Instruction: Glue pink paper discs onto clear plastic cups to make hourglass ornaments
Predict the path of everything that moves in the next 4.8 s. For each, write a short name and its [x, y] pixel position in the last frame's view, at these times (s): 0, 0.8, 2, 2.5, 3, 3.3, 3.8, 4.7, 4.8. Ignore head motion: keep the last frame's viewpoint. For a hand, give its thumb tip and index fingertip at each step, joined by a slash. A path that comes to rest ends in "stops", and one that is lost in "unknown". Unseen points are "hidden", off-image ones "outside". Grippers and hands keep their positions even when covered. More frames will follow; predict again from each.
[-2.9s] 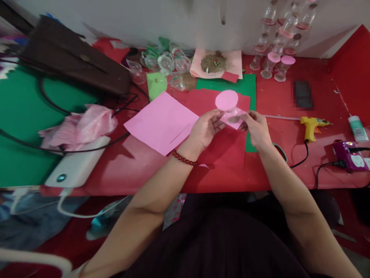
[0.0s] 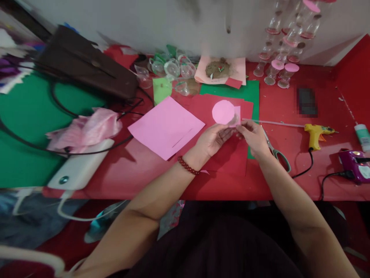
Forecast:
clear plastic cup hourglass with pink disc base: [227, 115] [229, 128] [231, 130] [232, 131] [232, 125] [232, 124] [233, 123] [235, 131] [234, 132]
small pink paper square: [235, 117] [232, 114] [231, 120] [234, 119] [228, 110] [221, 105] [217, 116] stops
left hand: [229, 126]/[227, 121] [236, 130]/[229, 118] [233, 129]/[231, 110] [231, 127]/[234, 117] [227, 116]/[227, 119] [223, 112]/[219, 124] [217, 119]/[213, 108] [240, 138]/[241, 128] [240, 139]/[241, 128]
right hand: [234, 125]/[238, 128] [243, 121]/[241, 116] [232, 131]/[230, 126] [233, 129]/[233, 128] [233, 130]/[232, 122] [232, 130]/[233, 123] [239, 130]/[237, 119] [237, 125]/[242, 128] [238, 124]/[241, 129]

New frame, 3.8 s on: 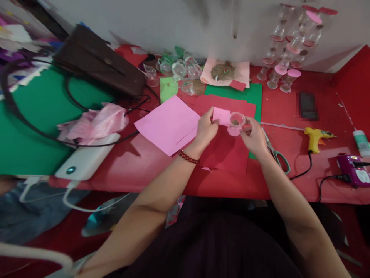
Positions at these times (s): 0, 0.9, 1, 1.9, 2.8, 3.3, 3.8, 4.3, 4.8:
clear plastic cup hourglass with pink disc base: [236, 124] [237, 132] [237, 132] [238, 134] [238, 133] stops
left hand: [220, 120]/[217, 109] [242, 138]/[244, 129] [242, 139]/[244, 129] [247, 141]/[245, 133] [247, 140]/[244, 130] [247, 139]/[239, 131] [249, 139]/[242, 130] [245, 137]/[242, 128] [245, 137]/[244, 128]
right hand: [241, 131]/[240, 120] [239, 125]/[244, 129] [241, 125]/[244, 130] [242, 123]/[247, 129] [250, 117]/[249, 123] [239, 125]/[245, 131] [247, 123]/[247, 129] [242, 122]/[245, 128] [248, 123]/[246, 128]

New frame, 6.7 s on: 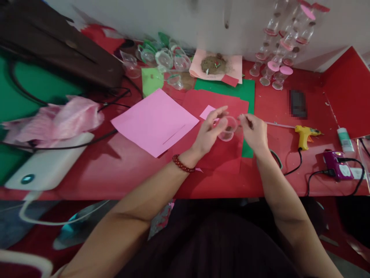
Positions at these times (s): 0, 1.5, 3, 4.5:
left hand: [228, 120]/[228, 111] [230, 125]/[231, 133] [234, 124]/[235, 118] [240, 136]/[233, 123]

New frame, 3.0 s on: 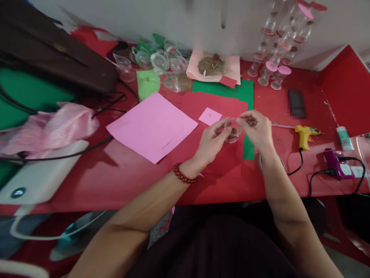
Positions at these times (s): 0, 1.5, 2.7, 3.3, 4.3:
left hand: [235, 127]/[235, 120] [240, 139]/[234, 125] [238, 137]/[234, 118] [240, 139]/[236, 121] [239, 133]/[231, 116]
right hand: [238, 118]/[239, 120] [240, 120]/[238, 127] [251, 112]/[253, 122] [239, 119]/[239, 127] [232, 124]/[241, 130]

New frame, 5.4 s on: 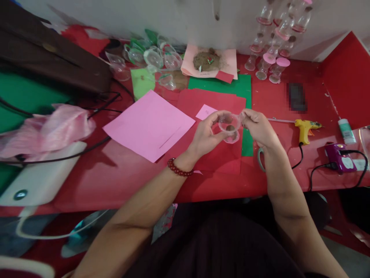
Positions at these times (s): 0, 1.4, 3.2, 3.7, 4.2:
right hand: [238, 113]/[244, 123] [239, 116]/[242, 125] [230, 114]/[236, 124] [231, 117]/[234, 125] [242, 109]/[242, 120]

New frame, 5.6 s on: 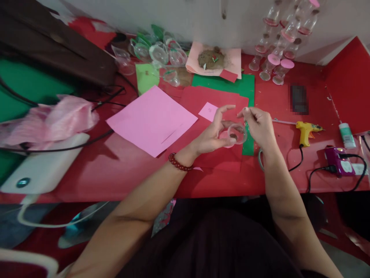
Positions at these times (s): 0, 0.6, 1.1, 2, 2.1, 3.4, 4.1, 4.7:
clear plastic cup hourglass with pink disc base: [233, 134] [231, 137] [231, 138] [229, 142] [228, 142] [226, 136] [227, 121] [229, 123]
left hand: [238, 143]/[236, 108] [239, 145]/[240, 113] [236, 146]/[238, 109] [236, 151]/[242, 112] [236, 150]/[241, 111] [236, 144]/[236, 106] [232, 125]/[227, 105] [216, 119]/[214, 108]
right hand: [239, 112]/[237, 119] [240, 120]/[238, 126] [233, 124]/[229, 124] [230, 132]/[232, 138] [230, 130]/[232, 137] [231, 118]/[231, 125] [300, 119]/[298, 128] [300, 139]/[305, 135]

